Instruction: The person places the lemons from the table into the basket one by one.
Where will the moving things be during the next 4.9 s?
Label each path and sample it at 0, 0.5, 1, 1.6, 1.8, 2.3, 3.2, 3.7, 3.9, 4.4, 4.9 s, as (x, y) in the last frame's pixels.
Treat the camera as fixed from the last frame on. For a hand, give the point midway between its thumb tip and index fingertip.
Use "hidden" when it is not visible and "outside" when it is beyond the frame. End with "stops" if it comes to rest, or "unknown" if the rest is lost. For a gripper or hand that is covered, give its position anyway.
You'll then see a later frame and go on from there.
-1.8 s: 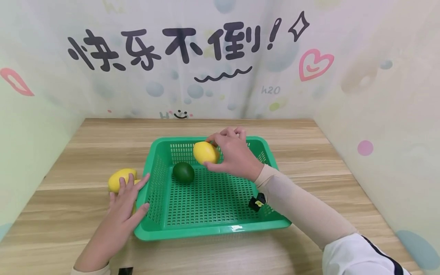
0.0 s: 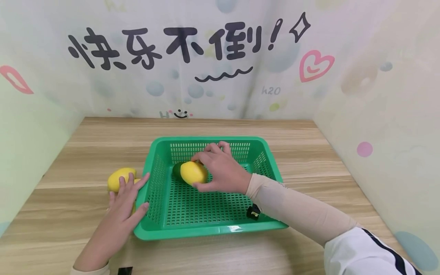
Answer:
yellow lemon: (194, 173) (192, 179) (190, 184) (189, 189) (188, 191) (188, 192) (190, 187) stops
right hand: (192, 174) (190, 179) (188, 184) (187, 190) (187, 192) (186, 193) (205, 160) (219, 153) (224, 151) (240, 145) (252, 143)

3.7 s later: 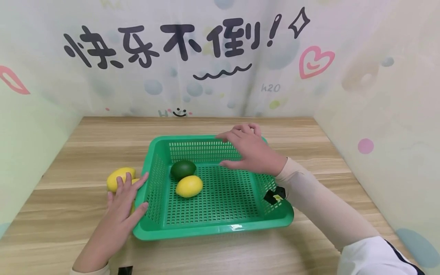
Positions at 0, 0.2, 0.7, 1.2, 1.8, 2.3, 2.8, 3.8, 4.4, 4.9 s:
right hand: (218, 152) (223, 150) (239, 144) (252, 141) (261, 143) (269, 144) (273, 145) (269, 161) (268, 166) (268, 160)

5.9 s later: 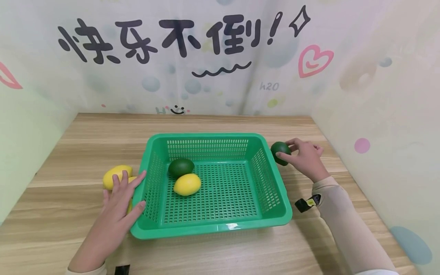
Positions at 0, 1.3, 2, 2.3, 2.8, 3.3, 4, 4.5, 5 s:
dark green lemon: (281, 153) (283, 142) (283, 138) (282, 135) (281, 134) (275, 131) (266, 132) (260, 133) (254, 135)
right hand: (280, 149) (282, 138) (283, 133) (282, 131) (280, 130) (273, 127) (265, 127) (260, 128) (253, 131)

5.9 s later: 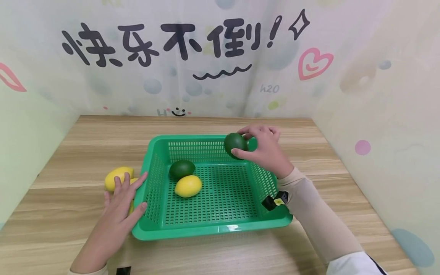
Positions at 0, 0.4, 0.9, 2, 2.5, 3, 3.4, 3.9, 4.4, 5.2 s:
dark green lemon: (236, 146) (231, 149) (226, 152) (212, 166) (207, 172) (204, 178) (202, 183) (199, 190) (198, 195) (197, 200)
right hand: (234, 143) (229, 147) (224, 150) (209, 164) (202, 171) (200, 177) (198, 182) (196, 189) (194, 195) (193, 200)

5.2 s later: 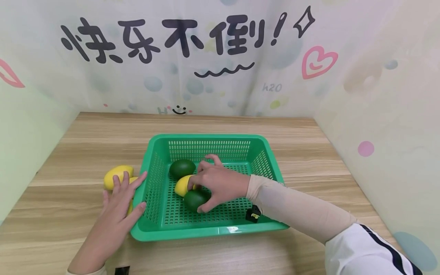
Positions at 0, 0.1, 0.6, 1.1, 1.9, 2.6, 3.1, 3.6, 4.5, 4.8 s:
right hand: (194, 201) (193, 201) (192, 206) (192, 209) (199, 196) (245, 162) (268, 159) (273, 168) stops

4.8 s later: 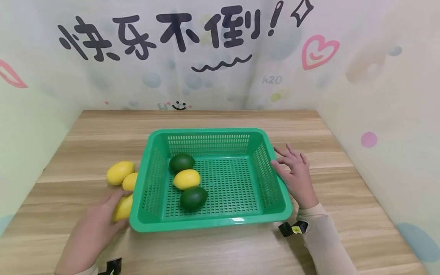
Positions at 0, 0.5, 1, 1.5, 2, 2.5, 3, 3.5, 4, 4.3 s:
yellow lemon: (124, 207) (124, 207) (119, 202) (114, 193) (111, 186) (112, 180) (120, 173) (132, 165) (141, 162) (145, 159)
left hand: (130, 205) (133, 204) (125, 200) (118, 191) (113, 185) (113, 177) (122, 171) (135, 164) (144, 161) (148, 158)
right hand: (270, 163) (271, 154) stops

